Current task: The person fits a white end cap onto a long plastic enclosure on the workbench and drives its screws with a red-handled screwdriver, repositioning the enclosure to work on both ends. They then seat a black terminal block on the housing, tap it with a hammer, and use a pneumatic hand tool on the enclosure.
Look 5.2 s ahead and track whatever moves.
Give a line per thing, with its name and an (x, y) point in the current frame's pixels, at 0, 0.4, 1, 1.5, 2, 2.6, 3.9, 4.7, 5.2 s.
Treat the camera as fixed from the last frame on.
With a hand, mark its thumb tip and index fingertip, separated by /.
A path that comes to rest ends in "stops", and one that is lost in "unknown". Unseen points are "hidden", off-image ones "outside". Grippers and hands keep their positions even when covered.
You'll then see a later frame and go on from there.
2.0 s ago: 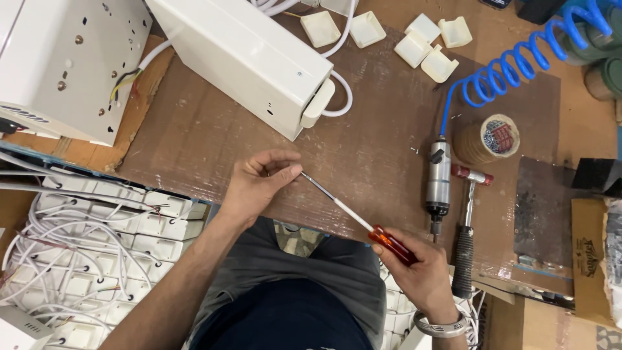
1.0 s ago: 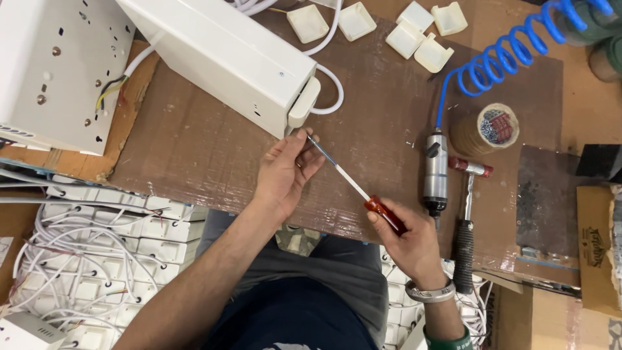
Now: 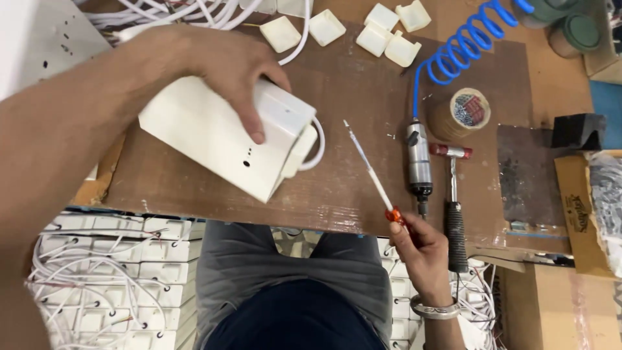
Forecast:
white box enclosure with end cap and cable: (229, 122) (248, 126) (230, 118) (228, 118) (228, 119) (226, 118) (238, 129) stops
red-handled screwdriver: (379, 187) (380, 194) (368, 215) (360, 224) (357, 218) (351, 214) (352, 212) (345, 209) (355, 216)
left hand: (246, 142)/(277, 104) (292, 136)/(296, 115) (294, 175)/(316, 147) (297, 180)/(315, 147) (297, 180)/(314, 147) (295, 180)/(321, 134) (236, 63)/(202, 56) stops
right hand: (393, 228)/(390, 217) (394, 233)/(396, 220) (382, 246)/(386, 232) (377, 253)/(379, 236) (369, 243)/(372, 224) (364, 239)/(372, 223) (372, 240)/(377, 229) (372, 238)/(374, 237) (376, 220)/(366, 244)

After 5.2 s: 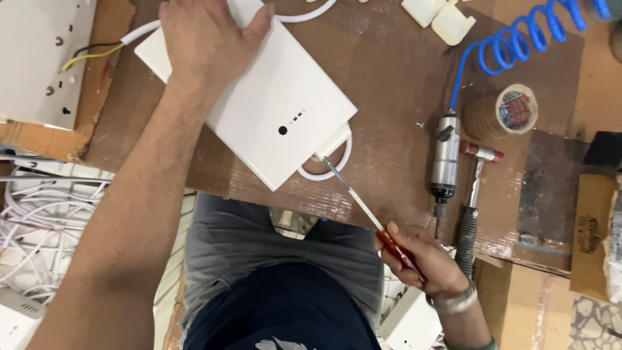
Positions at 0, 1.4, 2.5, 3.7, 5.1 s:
white box enclosure with end cap and cable: (253, 87) (250, 86) (247, 83) (253, 93) (214, 49)
red-handled screwdriver: (371, 216) (362, 220) (359, 216) (362, 224) (377, 192)
left hand: (264, 5)/outside (260, 5)/outside (261, 8)/outside (275, 21)/(235, 0) outside
right hand: (395, 227)/(378, 248) (382, 234)/(367, 243) (377, 246)/(381, 238) (366, 254)/(375, 243) (388, 229)/(396, 206)

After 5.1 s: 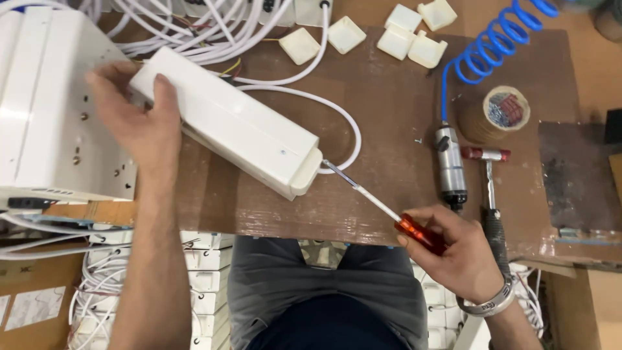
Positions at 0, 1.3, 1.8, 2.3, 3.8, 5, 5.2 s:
white box enclosure with end cap and cable: (227, 124) (223, 111) (220, 111) (219, 112) (213, 113) (216, 114) (219, 115)
red-handled screwdriver: (384, 209) (397, 210) (392, 202) (394, 205) (391, 201) (393, 200) (396, 203)
left hand: (161, 78)/(138, 66) (319, 168)/(315, 131) (318, 166)/(314, 134) stops
right hand: (403, 242)/(405, 218) (425, 215)/(410, 244) (420, 218)/(418, 229) (423, 216)/(415, 230) (418, 229)/(414, 217) (425, 221)/(418, 222) (418, 232)/(418, 219)

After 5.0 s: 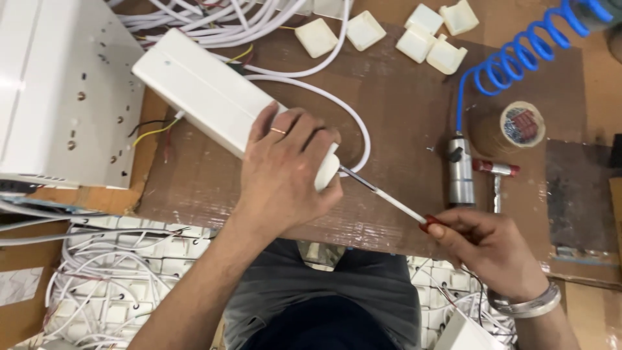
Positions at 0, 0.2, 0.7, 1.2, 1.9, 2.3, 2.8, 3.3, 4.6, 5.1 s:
white box enclosure with end cap and cable: (235, 107) (238, 108) (236, 107) (243, 111) (235, 118) (238, 119) (238, 119) (238, 119) (256, 123) (258, 121)
red-handled screwdriver: (405, 209) (408, 211) (412, 209) (388, 239) (375, 237) (376, 240) (385, 243) (379, 250) (380, 235) (380, 238)
left hand: (332, 170)/(334, 138) (332, 171)/(334, 139) (336, 175)/(338, 137) (314, 191)/(323, 112) (303, 203)/(315, 126) (328, 235)/(338, 225) (353, 225)/(358, 227) (345, 230)/(356, 222) (198, 32)/(166, 37) unknown
right hand: (437, 232)/(429, 233) (429, 243)/(429, 230) (434, 242)/(437, 220) (415, 267)/(419, 247) (397, 264)/(399, 259) (403, 253)/(394, 265) (405, 276)/(408, 259) (401, 279)/(398, 264) (406, 267)/(410, 256) (398, 265)/(405, 256)

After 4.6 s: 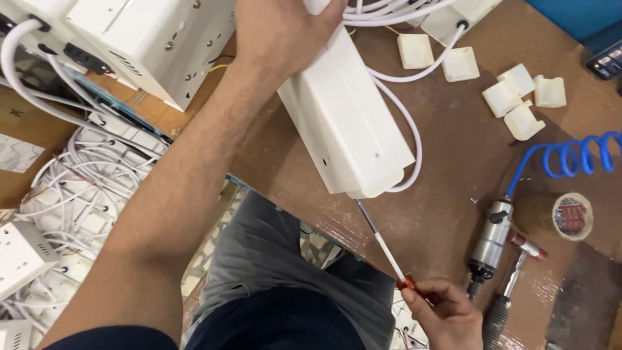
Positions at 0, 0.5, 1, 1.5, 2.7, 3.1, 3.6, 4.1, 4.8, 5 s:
white box enclosure with end cap and cable: (335, 102) (339, 101) (343, 99) (347, 98) (347, 94) (345, 94) (347, 92) (351, 96) (372, 82) (365, 93)
red-handled screwdriver: (391, 259) (392, 262) (385, 266) (363, 271) (412, 264) (409, 258) (412, 257) (418, 258) (451, 204) (463, 211)
right hand: (404, 300)/(412, 291) (399, 294)/(408, 289) (407, 294)/(401, 294) (416, 298)/(404, 289) (451, 310)/(468, 283) (447, 303)/(468, 276) (455, 292)/(451, 279) (455, 284)/(473, 279) (449, 227)/(482, 217) (377, 194)/(419, 169)

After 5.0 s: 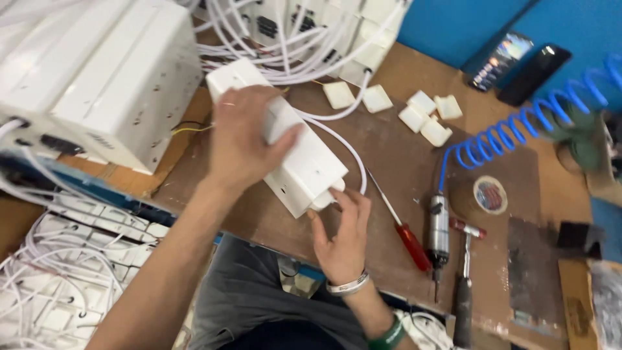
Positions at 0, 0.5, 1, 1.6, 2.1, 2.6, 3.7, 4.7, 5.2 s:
white box enclosure with end cap and cable: (277, 138) (278, 131) (269, 122) (284, 143) (264, 200) outside outside outside outside
left hand: (292, 127)/(280, 99) (286, 123)/(288, 105) (291, 160)/(270, 122) (196, 64)/(223, 58) unknown
right hand: (311, 216)/(336, 188) (333, 195)/(322, 192) (314, 213)/(343, 170) (296, 219)/(324, 192) (340, 275)/(363, 236) outside outside unknown

